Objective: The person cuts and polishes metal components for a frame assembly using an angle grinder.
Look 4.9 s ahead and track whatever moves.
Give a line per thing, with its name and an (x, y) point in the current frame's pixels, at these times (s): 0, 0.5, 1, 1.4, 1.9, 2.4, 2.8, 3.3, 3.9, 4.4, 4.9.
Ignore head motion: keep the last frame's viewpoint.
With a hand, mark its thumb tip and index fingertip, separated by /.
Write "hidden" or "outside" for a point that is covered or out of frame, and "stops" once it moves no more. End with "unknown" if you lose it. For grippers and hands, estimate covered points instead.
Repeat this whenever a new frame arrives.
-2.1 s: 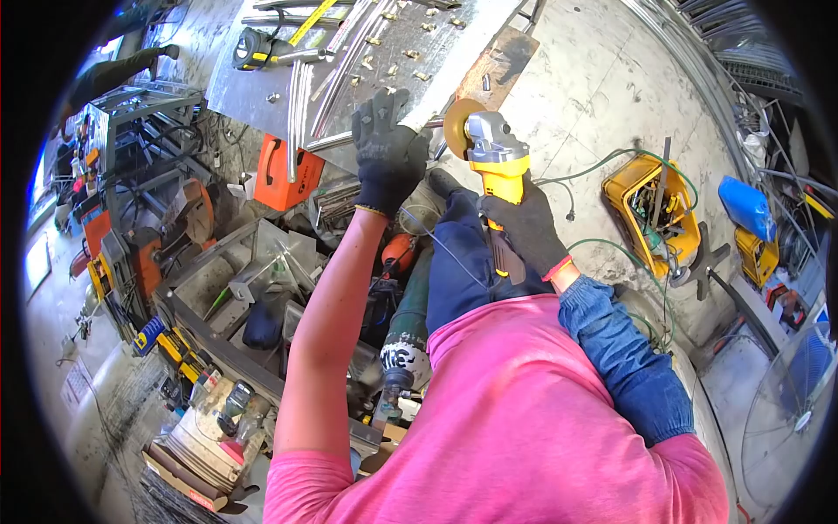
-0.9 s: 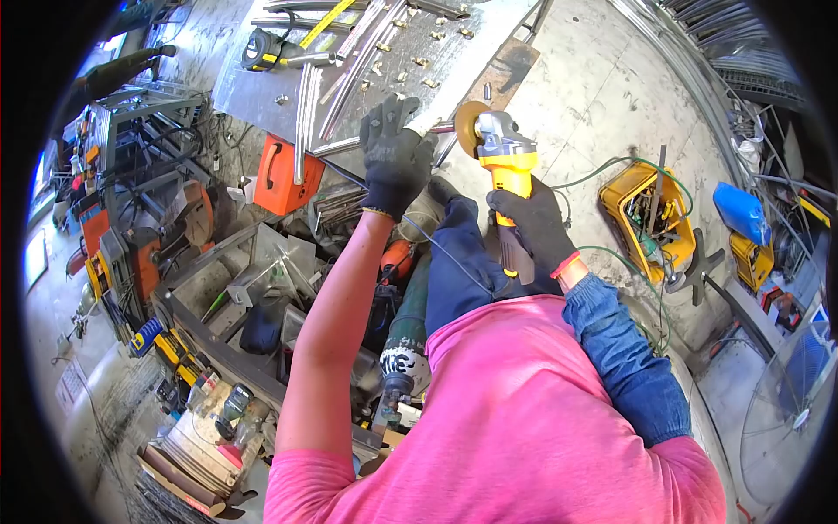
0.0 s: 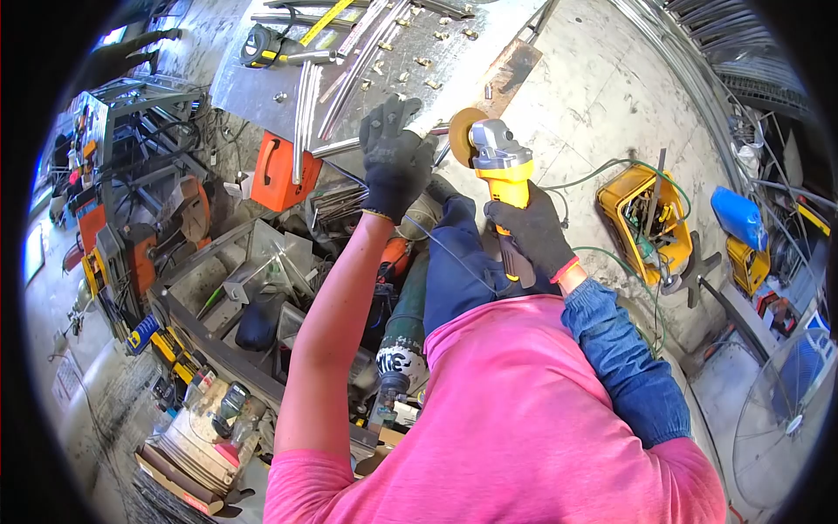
yellow angle grinder: (505, 178) (503, 179) (510, 182) (517, 184) (510, 180) (514, 182) (510, 183) (506, 177) (523, 175) (508, 179) (505, 179)
left hand: (426, 141)/(428, 116) (434, 142)/(425, 126) (424, 138)/(424, 113) (433, 141)/(425, 124) (431, 140)/(421, 130) (432, 140)/(418, 135) (431, 138)/(422, 125) (425, 139)/(426, 113) (426, 139)/(413, 128) (414, 132)/(414, 116) (414, 130)/(412, 121)
right hand: (489, 210)/(495, 195) (489, 211)/(493, 198) (490, 212)/(495, 197) (499, 212)/(503, 201) (492, 210)/(498, 197) (498, 212)/(499, 202) (493, 214)/(498, 199) (491, 208)/(496, 194) (503, 199)/(509, 183) (489, 205)/(491, 193) (486, 205)/(490, 191)

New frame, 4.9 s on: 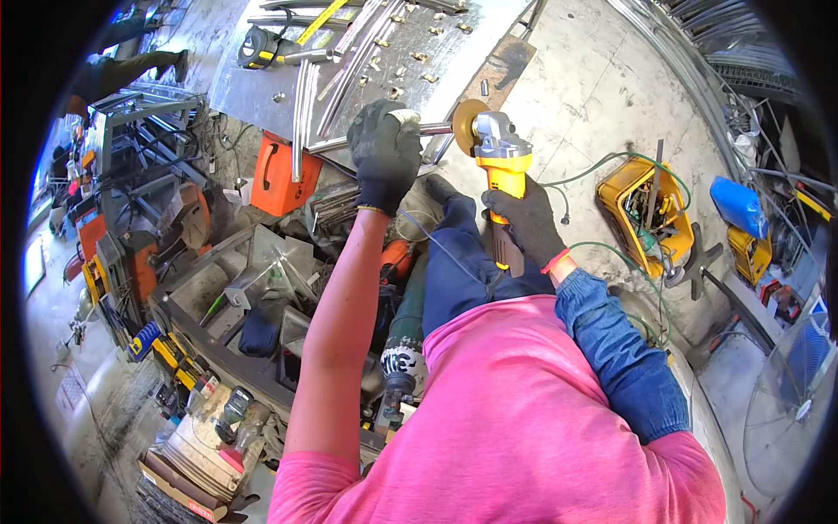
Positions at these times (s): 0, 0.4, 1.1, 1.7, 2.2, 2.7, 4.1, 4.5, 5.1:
yellow angle grinder: (504, 170) (507, 174) (503, 174) (501, 178) (503, 172) (505, 167) (508, 181) (517, 186) (507, 186)
right hand: (487, 196)/(490, 183) (490, 198)/(492, 188) (485, 201)/(492, 187) (485, 210)/(493, 196) (486, 201)/(492, 185) (486, 193)/(490, 182) (492, 212)/(497, 196) (499, 216)/(505, 199) (494, 216)/(498, 197)

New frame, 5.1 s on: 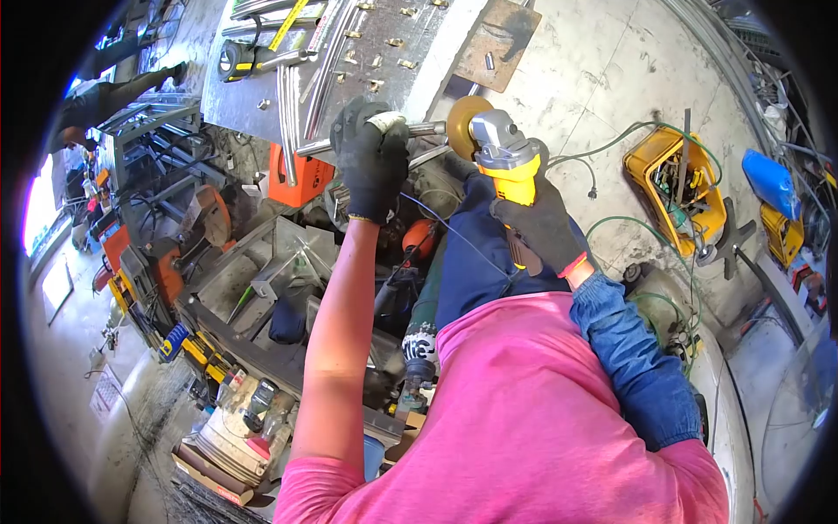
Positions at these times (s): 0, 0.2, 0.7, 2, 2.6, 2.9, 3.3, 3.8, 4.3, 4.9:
yellow angle grinder: (509, 173) (503, 174) (502, 178) (501, 181) (500, 188) (500, 186) (501, 184) (516, 175) (497, 172) (500, 173)
right hand: (494, 208)/(501, 185) (489, 208)/(499, 177) (486, 212)/(497, 184) (484, 215)/(494, 193) (484, 224)/(496, 191) (486, 220)/(494, 194) (484, 218)/(495, 194) (497, 209)/(501, 192) (482, 207)/(491, 189) (485, 210)/(494, 189)

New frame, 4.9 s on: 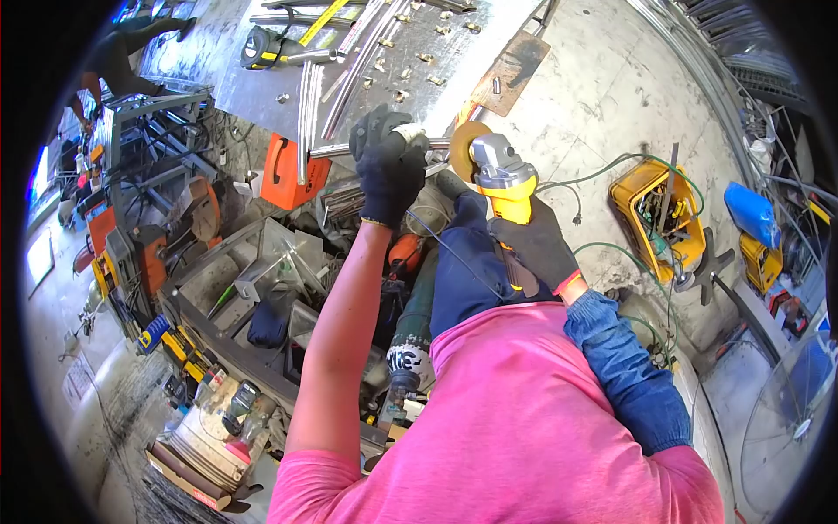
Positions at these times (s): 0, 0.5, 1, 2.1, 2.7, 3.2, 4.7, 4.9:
yellow angle grinder: (508, 193) (522, 189) (511, 193) (545, 185) (546, 182) (521, 187) (519, 181) (524, 180)
right hand: (493, 226)/(500, 207) (504, 216)/(506, 203) (491, 225)/(499, 206) (528, 206)/(528, 203) (527, 209)/(530, 197) (506, 219)/(514, 196) (506, 215)/(514, 196) (508, 212)/(510, 197)

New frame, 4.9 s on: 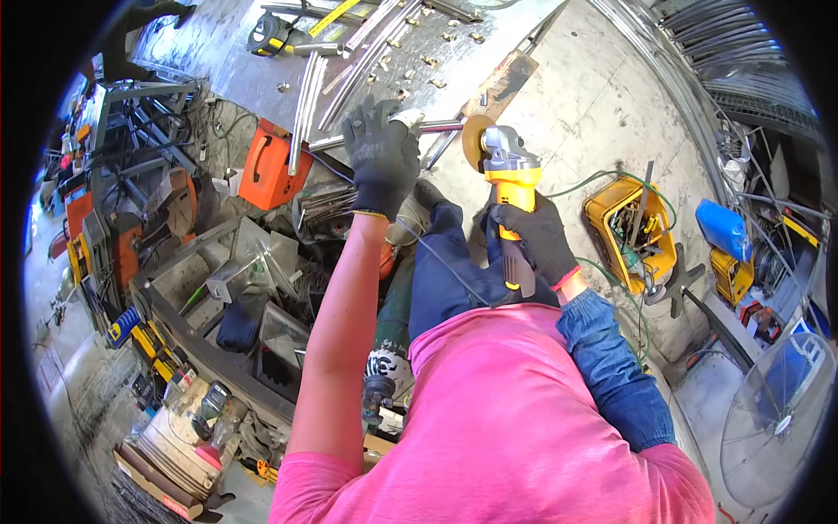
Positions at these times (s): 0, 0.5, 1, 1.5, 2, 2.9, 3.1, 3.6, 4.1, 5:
short steel tube: (385, 134) (390, 138) (386, 146) (389, 136) (395, 147) (394, 147) (394, 149) (393, 150) (394, 148) (392, 141)
left hand: (411, 132)/(413, 115) (424, 143)/(421, 122) (427, 152)/(417, 145) (420, 133)/(416, 112) (430, 150)/(425, 127) (423, 151)/(424, 128) (429, 155)/(419, 143) (430, 152)/(419, 142) (428, 156)/(422, 135) (423, 138)/(422, 116)
right hand: (498, 212)/(498, 199) (505, 208)/(501, 203) (498, 210)/(501, 201) (500, 210)/(493, 205) (511, 206)/(502, 200) (517, 206)/(506, 200) (515, 206)/(505, 202) (518, 203)/(503, 203) (517, 204)/(499, 205) (488, 210)/(487, 200)

